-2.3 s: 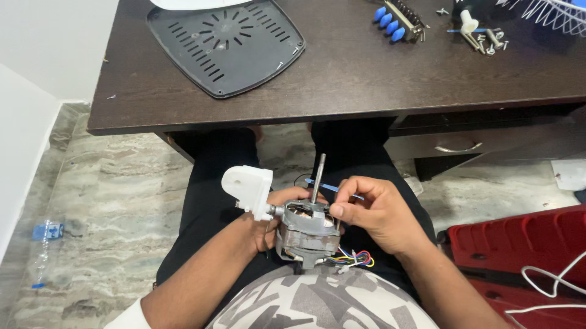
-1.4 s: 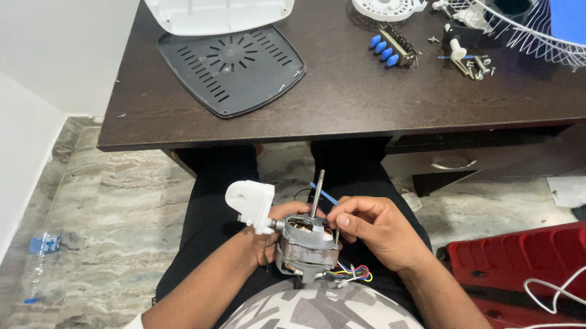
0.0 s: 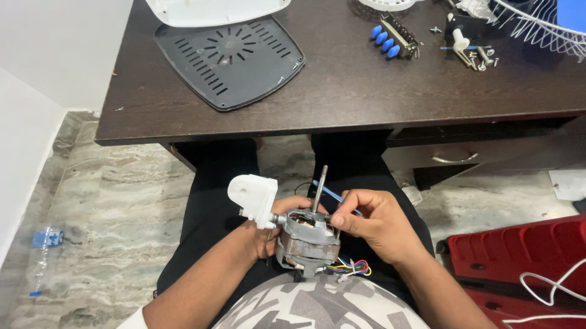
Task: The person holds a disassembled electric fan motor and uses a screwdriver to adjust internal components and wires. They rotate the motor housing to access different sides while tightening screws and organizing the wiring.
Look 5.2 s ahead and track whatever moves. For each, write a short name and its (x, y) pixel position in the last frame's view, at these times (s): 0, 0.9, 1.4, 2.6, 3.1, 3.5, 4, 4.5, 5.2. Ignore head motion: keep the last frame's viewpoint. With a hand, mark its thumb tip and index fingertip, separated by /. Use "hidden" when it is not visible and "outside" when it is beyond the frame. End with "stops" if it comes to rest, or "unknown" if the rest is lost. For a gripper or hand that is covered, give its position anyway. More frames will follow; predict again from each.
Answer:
right hand: (333, 218)/(339, 223) (336, 218)/(335, 213) (336, 217)/(332, 211) (337, 223)/(336, 217) (338, 226)/(337, 220) (341, 226)/(337, 220) (337, 230)/(336, 223) (335, 224)/(331, 217) (337, 224)/(338, 222)

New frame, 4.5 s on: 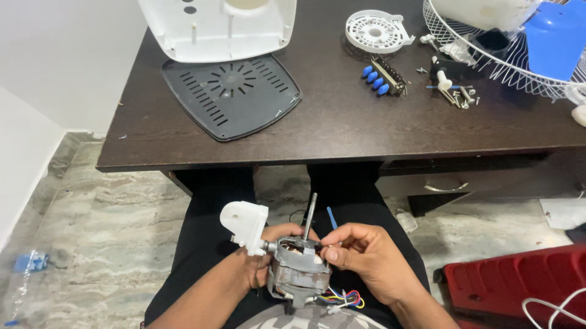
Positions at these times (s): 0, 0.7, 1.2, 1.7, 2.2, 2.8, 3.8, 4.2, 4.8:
metal fan motor with white bracket and colored wires: (299, 270) (305, 271) (301, 271) (300, 274) (309, 273) (306, 272) (295, 270) (294, 278) (292, 288)
thin blue screwdriver: (333, 221) (337, 219) (337, 214) (334, 226) (337, 226) (344, 222) (319, 218) (313, 210) (330, 245)
long metal bolt: (328, 264) (332, 267) (329, 260) (327, 271) (331, 269) (329, 261) (313, 257) (318, 269) (318, 270)
left hand: (301, 231)/(315, 242) (305, 231)/(318, 242) (308, 234)/(319, 243) (269, 196)/(283, 202) (319, 296)/(306, 226) (311, 313)/(308, 238) (310, 317)/(302, 240) (300, 326)/(308, 246) (306, 302)/(313, 263)
right hand: (328, 253)/(324, 245) (330, 253)/(331, 250) (335, 247)/(329, 241) (332, 260)/(326, 259) (331, 256)/(328, 257) (334, 248)/(327, 239) (313, 244)/(312, 245) (314, 248)/(324, 258) (333, 291)/(325, 285)

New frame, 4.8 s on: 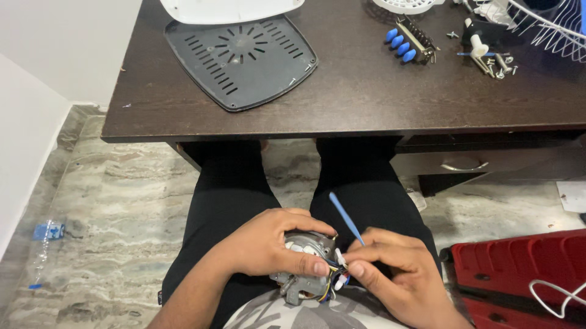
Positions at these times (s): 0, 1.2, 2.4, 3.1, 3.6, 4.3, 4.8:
metal fan motor with white bracket and colored wires: (307, 260) (306, 263) (308, 260) (308, 258) (307, 260) (302, 264) (248, 245)
thin blue screwdriver: (347, 219) (331, 216) (327, 223) (326, 221) hidden hidden hidden
long metal bolt: (334, 244) (328, 243) (329, 249) (329, 247) (330, 247) (328, 256) (268, 237)
left hand: (322, 275)/(328, 237) (304, 288)/(320, 218) (301, 286)/(326, 202) (301, 283)/(328, 203) (299, 284)/(326, 204) (295, 294)/(328, 232) (250, 259)/(270, 223)
right hand: (349, 266)/(340, 259) (339, 251)/(335, 228) (342, 247)/(336, 237) (345, 248)/(333, 236) (336, 248)/(339, 238) (328, 188)/(316, 183) (320, 216)/(303, 219)

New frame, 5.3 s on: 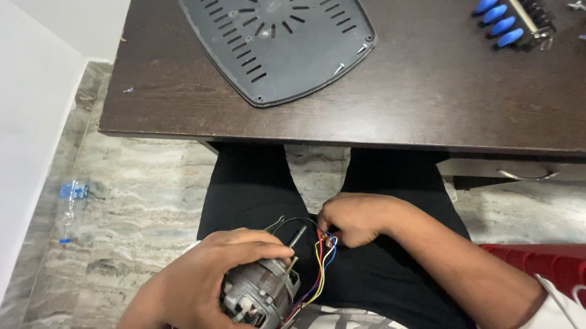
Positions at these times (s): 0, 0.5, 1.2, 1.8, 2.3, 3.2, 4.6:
metal fan motor with white bracket and colored wires: (259, 291) (271, 294) (321, 300) (321, 295) (318, 296) (311, 295) (316, 307)
thin blue screwdriver: hidden hidden (350, 253) (326, 233) (319, 238) (308, 243) (304, 251)
long metal bolt: (287, 271) (298, 276) hidden hidden (345, 282) hidden hidden
left hand: outside/(288, 253) outside/(302, 243) outside/(358, 254) (347, 244)/(335, 243) (314, 264)/(316, 244) (311, 276)/(296, 240) (290, 296)/(300, 236)
right hand: (338, 241)/(326, 241) (325, 227)/(328, 218) (370, 258)/(364, 246) (389, 322)/(380, 299) (369, 287)/(373, 279) (370, 295)/(334, 276) (324, 277)/(314, 254)

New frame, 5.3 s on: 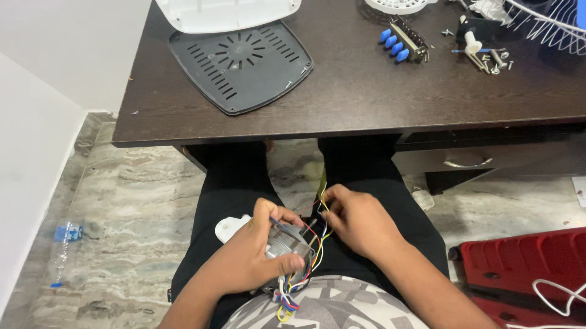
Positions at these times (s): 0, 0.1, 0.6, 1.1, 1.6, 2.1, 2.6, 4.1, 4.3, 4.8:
metal fan motor with white bracket and colored wires: (287, 253) (286, 251) (281, 259) (274, 253) (291, 243) (308, 246) (308, 244) (306, 248) (309, 244) (309, 245)
thin blue screwdriver: (279, 226) (280, 227) (269, 232) (264, 235) (264, 212) (284, 204) (287, 202) stops
long metal bolt: (310, 242) (310, 240) (305, 243) (299, 237) (308, 218) (324, 216) (325, 213) (324, 218) (324, 215) (328, 214)
left hand: (300, 261)/(281, 220) (302, 272)/(285, 221) (290, 301)/(277, 235) (287, 267)/(265, 231) (270, 229)/(268, 209) (287, 215)/(290, 206) (288, 212)/(291, 204) (294, 207)/(294, 206) (298, 201)/(297, 204) (293, 211)/(295, 203)
right hand: (324, 216)/(328, 204) (322, 223)/(322, 215) (308, 235)/(309, 229) (309, 226)/(310, 220) (329, 213)/(324, 202) (330, 215)/(333, 214) (334, 214)/(335, 206) (337, 216)/(335, 209) (334, 215)/(335, 217) (336, 218)/(338, 213)

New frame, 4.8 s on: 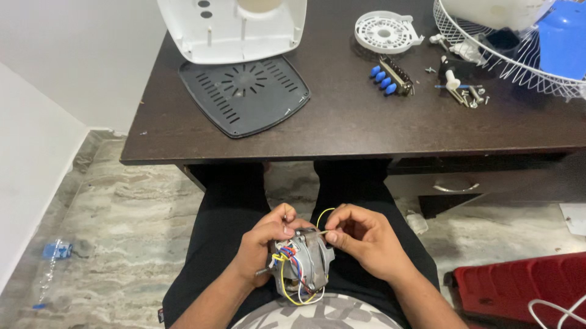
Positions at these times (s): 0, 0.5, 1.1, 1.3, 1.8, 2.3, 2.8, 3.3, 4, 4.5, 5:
metal fan motor with white bracket and colored wires: (301, 262) (301, 266) (301, 265) (301, 267) (301, 266) (300, 266) (301, 269) (303, 270) (302, 274) stops
thin blue screwdriver: (284, 221) (285, 224) (286, 223) (284, 223) (286, 224) (285, 225) (288, 225) (288, 228) (289, 232) (294, 235) (295, 237)
long metal bolt: (320, 233) (320, 236) (319, 236) (319, 236) (321, 238) (318, 238) (318, 243) (317, 246) (320, 250) (322, 251) (322, 256)
left hand: (286, 229)/(288, 222) (287, 235)/(288, 225) (287, 233)/(287, 225) (287, 234)/(288, 225) (287, 236)/(289, 225) (287, 235)/(288, 225) (288, 239)/(291, 226) (290, 243)/(291, 228) (293, 248)/(294, 233) (296, 254)/(296, 237) (296, 255)/(297, 238)
right hand: (327, 237)/(329, 232) (328, 226)/(323, 237) (327, 229)/(326, 242) (329, 234)/(326, 229) (328, 226)/(325, 242) (326, 232)/(325, 241) (324, 241)/(325, 244) (326, 249)/(329, 244) (327, 254)/(328, 247) (334, 244)/(325, 247) (331, 246)/(328, 255)

